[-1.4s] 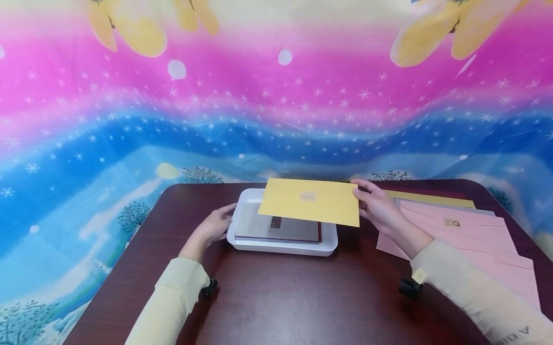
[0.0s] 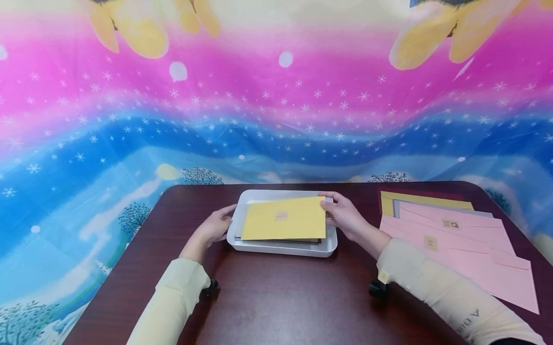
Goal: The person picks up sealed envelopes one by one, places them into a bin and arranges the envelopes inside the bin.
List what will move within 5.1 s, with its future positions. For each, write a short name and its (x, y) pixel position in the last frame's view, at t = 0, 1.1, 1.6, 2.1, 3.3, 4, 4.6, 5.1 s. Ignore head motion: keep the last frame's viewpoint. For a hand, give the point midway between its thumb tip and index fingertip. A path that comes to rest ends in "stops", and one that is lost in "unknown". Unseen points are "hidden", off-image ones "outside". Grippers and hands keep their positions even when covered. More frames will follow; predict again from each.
right hand: (324, 199) (319, 203) (319, 203) (325, 196) (386, 188) (435, 207) (454, 235) (465, 248)

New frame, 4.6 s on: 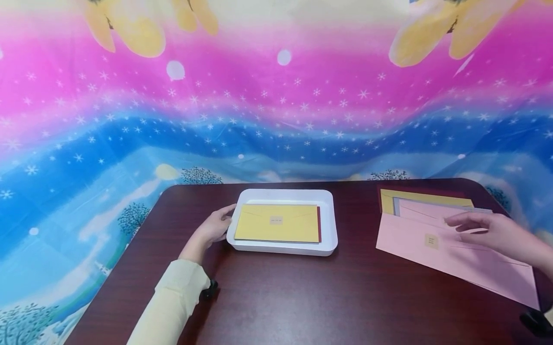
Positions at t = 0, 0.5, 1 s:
right hand: (454, 232) (465, 245) (478, 252)

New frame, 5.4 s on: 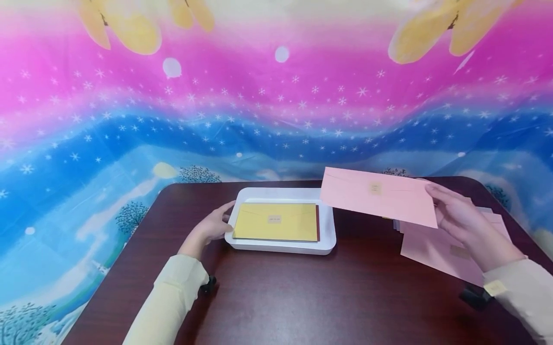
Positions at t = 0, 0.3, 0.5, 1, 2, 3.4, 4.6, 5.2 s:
pink envelope with square gold seal: hidden (359, 195) (346, 196) (316, 205) (283, 213) (276, 217) (275, 221) (275, 221)

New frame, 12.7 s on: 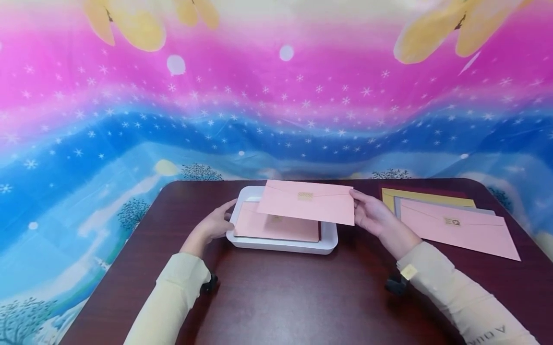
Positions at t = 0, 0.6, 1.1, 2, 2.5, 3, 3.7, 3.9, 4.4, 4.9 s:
pink envelope with rectangular gold seal: (306, 201) (289, 207) (282, 213) (277, 218) stops
right hand: (351, 191) (332, 193) (321, 197) (322, 201) (324, 201) (323, 198) (338, 189) (352, 182) (380, 189) (403, 200)

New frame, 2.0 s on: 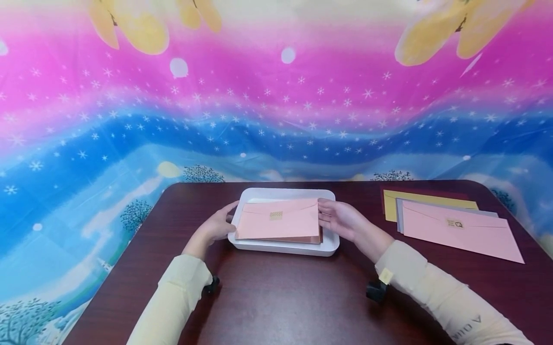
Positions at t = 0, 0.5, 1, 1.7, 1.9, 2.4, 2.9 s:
right hand: (323, 203) (325, 203) (325, 200) (339, 190) (354, 184) (382, 191) (405, 202)

